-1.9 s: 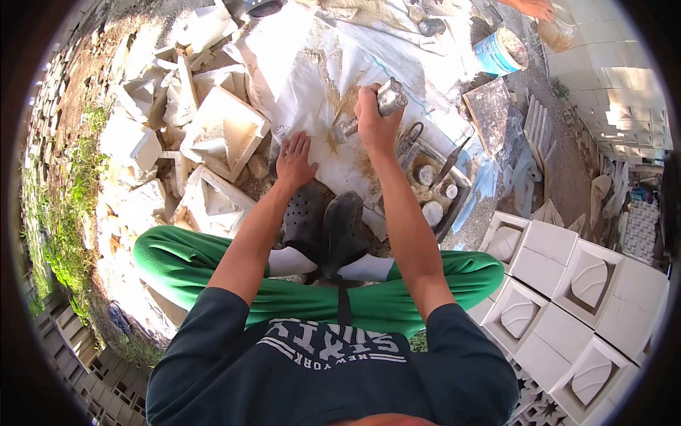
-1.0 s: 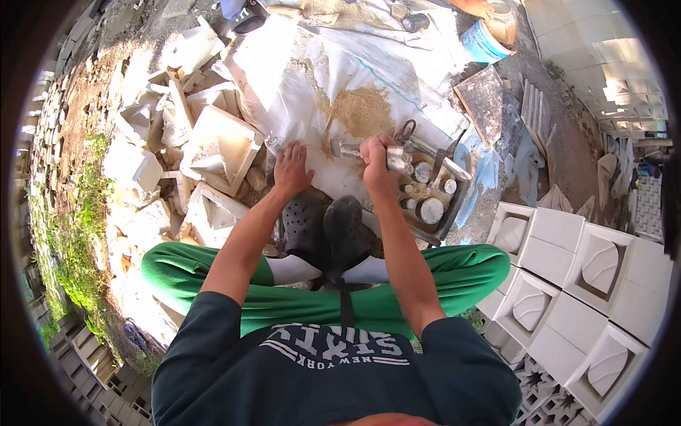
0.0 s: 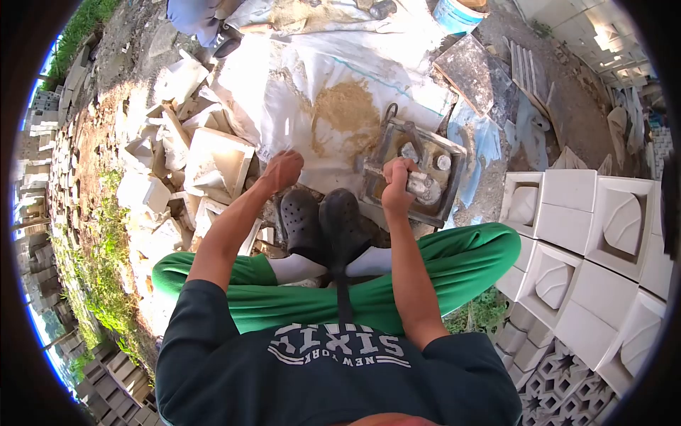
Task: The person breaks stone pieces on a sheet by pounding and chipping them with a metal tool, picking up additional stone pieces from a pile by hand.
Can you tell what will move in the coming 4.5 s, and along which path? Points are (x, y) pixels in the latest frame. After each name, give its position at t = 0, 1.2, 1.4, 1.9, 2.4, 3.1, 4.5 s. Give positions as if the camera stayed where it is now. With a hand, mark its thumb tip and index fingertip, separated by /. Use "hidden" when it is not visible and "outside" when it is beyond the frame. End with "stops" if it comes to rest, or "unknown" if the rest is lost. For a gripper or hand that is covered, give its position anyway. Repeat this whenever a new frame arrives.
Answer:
metal hammer: (398, 179) (393, 174) (390, 172) (380, 171) (375, 174) (352, 167) (382, 166)
left hand: (297, 168)/(302, 164) (326, 140)/(315, 129) (258, 152)/(255, 149) (260, 186)/(259, 201) (257, 189)/(251, 195) (254, 193)/(246, 200) (275, 168)/(270, 177)
right hand: (397, 162)/(395, 177) (400, 160)/(402, 173) (401, 156)/(403, 170) (386, 152)/(389, 166) (382, 153)/(382, 166) (336, 158)/(342, 169) (380, 149)/(383, 162)

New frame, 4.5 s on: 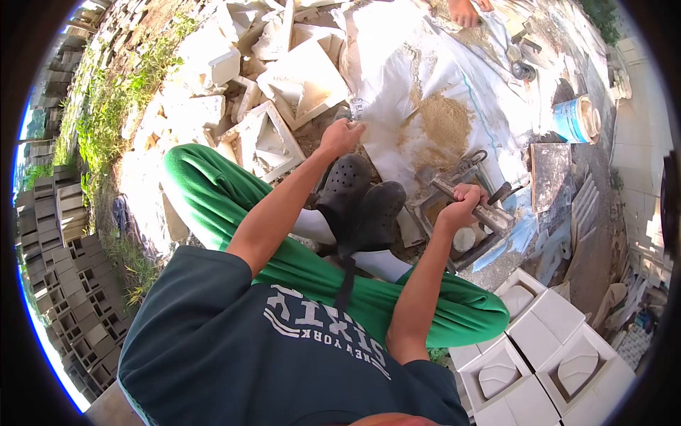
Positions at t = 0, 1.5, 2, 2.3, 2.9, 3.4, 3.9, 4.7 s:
metal hammer: (466, 200) (309, 133) (333, 143) (346, 160) (256, 117) (247, 77) (238, 85) (259, 78)
rough whitish stone chunk: hidden hidden hidden (234, 117) (240, 133) stops
left hand: (365, 127)/(350, 130) (213, 138)/(199, 139) (200, 124)/(209, 115) (227, 116)/(217, 113) (227, 135)/(225, 131) (180, 99)/(181, 103) (183, 79)/(181, 90) (171, 106)/(176, 113)
right hand: (474, 186)/(470, 197) (298, 122)/(303, 134) (326, 126)/(332, 143) (342, 143)/(344, 158) (242, 101)/(243, 118) (231, 85)/(230, 75) (221, 94)/(221, 90) (245, 71)/(249, 76)

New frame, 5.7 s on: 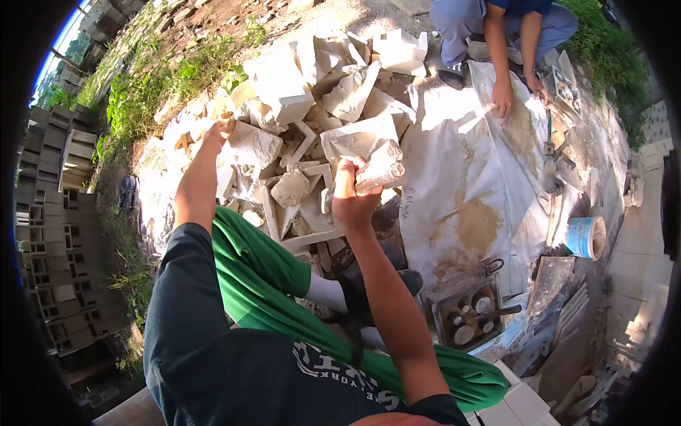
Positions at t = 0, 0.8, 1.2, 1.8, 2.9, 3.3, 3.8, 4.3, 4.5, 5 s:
metal hammer: (362, 179) (344, 162) (447, 281) (493, 345) (555, 290) (481, 245) (527, 270) (494, 264) (502, 273) (490, 276)
tan stone chunk: hidden (225, 94) (408, 188) (440, 227) (433, 232) stops
left hand: (220, 124)/(217, 128) (221, 98)/(225, 110) (396, 190)/(399, 187) (432, 235)/(433, 217) (419, 241)/(427, 219) (418, 247)/(415, 226) (420, 245)/(418, 226) (425, 237)/(430, 228) (424, 236)/(428, 228) (421, 247)/(427, 229)
right hand: (342, 163)/(343, 176) (322, 165)/(326, 167) (465, 266)/(456, 282) (512, 353)/(498, 359) (579, 275)/(563, 294) (483, 226)/(478, 239) (541, 252)/(532, 272) (502, 249)/(495, 259) (512, 258)/(505, 272) (495, 264)/(489, 273)

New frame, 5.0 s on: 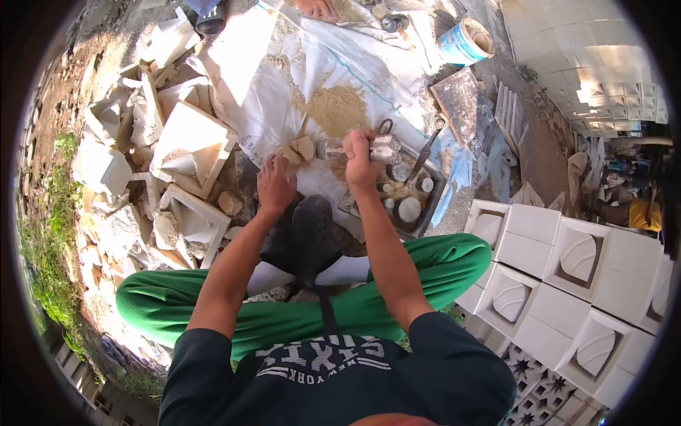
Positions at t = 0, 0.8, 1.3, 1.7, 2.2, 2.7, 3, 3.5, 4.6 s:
metal hammer: (358, 149) (341, 140) (389, 140) (325, 122) (324, 131) (346, 117) (354, 108) (356, 122) (362, 138)
right hand: (353, 134)/(353, 147) (338, 120)/(342, 136) (392, 107)/(399, 139) (308, 103)/(323, 122) (311, 114)/(318, 127) (328, 99)/(339, 116) (339, 88)/(353, 109) (342, 106)/(353, 122) (369, 100)/(371, 122)

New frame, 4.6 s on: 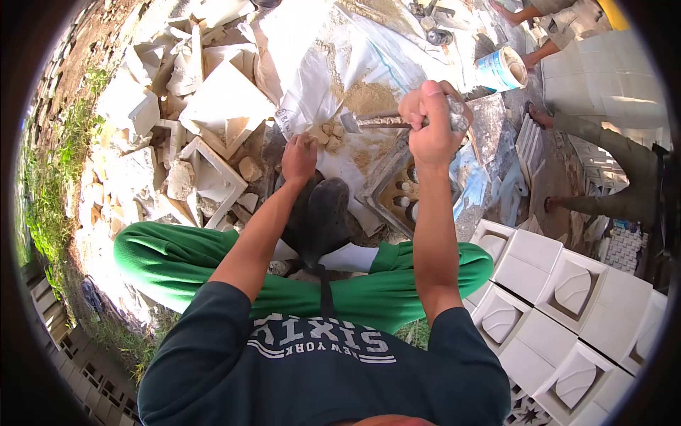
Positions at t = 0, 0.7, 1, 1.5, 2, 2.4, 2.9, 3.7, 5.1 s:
metal hammer: (413, 119) (414, 119) (384, 125) (378, 128) (397, 129) (413, 125) (403, 122) (370, 120) (403, 119)
right hand: (427, 88)/(423, 108) (437, 90)/(436, 118) (390, 104)/(391, 122) (386, 116)/(388, 130) (407, 113)/(409, 133) (439, 109)/(436, 127) (430, 102)/(427, 123) (370, 103)/(370, 119) (420, 91)/(414, 109)

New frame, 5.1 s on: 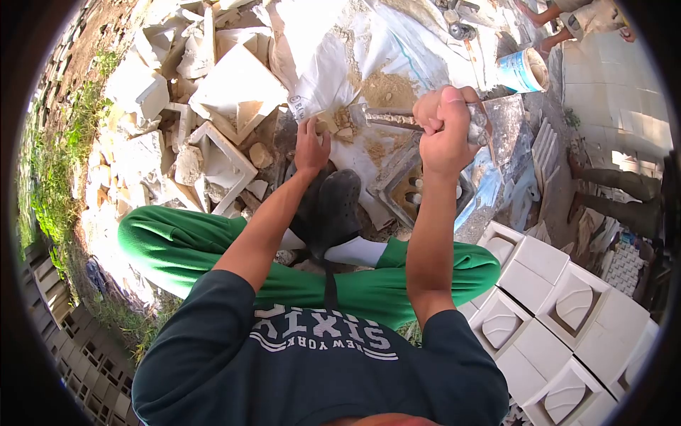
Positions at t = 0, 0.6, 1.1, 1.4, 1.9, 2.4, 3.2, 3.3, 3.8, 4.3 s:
metal hammer: (426, 121) (423, 123) (433, 114) (392, 110) (413, 124) (392, 105) (422, 121) (390, 121) (405, 114) (402, 110)
right hand: (447, 93)/(438, 112) (445, 92)/(440, 118) (451, 83)/(446, 106) (398, 77)/(398, 99) (438, 100)/(432, 115) (398, 76)/(394, 90) (435, 89)/(430, 112) (402, 100)/(399, 116) (420, 88)/(416, 109) (409, 82)/(407, 102)

